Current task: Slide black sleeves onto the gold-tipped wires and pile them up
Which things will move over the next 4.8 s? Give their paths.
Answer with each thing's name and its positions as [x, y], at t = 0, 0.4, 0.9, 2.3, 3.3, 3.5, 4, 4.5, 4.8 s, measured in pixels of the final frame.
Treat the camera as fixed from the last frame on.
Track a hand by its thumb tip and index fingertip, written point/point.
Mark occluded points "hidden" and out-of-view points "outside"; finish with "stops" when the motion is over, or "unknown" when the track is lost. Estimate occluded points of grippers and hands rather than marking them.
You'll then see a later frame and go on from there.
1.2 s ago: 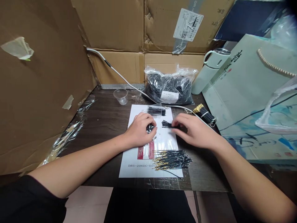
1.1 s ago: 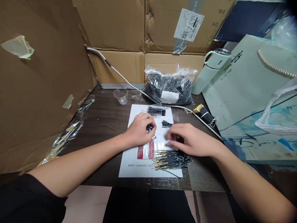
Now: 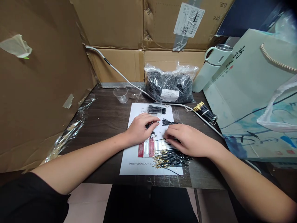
thin black gold-tipped wire: hidden hidden [166, 138] [170, 126] stops
short black sleeve: [159, 122] [160, 125] [160, 125] [162, 125] stops
left hand: [158, 123]/[160, 123] [158, 125]/[159, 126] [159, 126]/[158, 126] [161, 126]/[161, 125] stops
right hand: [167, 140]/[168, 141] [170, 145]/[173, 148] [170, 138]/[171, 141] [171, 126]/[169, 130] [169, 128]/[166, 130] stops

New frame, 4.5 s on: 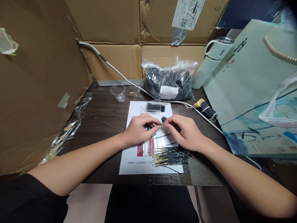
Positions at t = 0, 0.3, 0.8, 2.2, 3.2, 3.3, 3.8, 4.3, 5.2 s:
left hand: [161, 126]/[161, 126] [161, 126]/[161, 126] [161, 126]/[161, 126] [155, 131]/[155, 133] [160, 121]/[159, 124] [160, 121]/[160, 123] [163, 125]/[162, 123] stops

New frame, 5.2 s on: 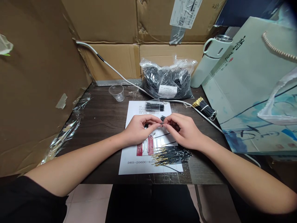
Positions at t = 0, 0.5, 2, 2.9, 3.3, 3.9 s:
thin black gold-tipped wire: [162, 135] [162, 135] [172, 119] [173, 118] [170, 119] [169, 120]
left hand: [161, 125]/[162, 124] [153, 124]/[156, 118] [154, 116]/[154, 117] [155, 117]/[156, 118] [156, 120]/[157, 121] [156, 121]/[157, 121]
right hand: [166, 125]/[166, 128] [169, 121]/[168, 123] [171, 120]/[167, 121] [171, 118]/[169, 120] [170, 120]/[167, 123] [167, 120]/[166, 124]

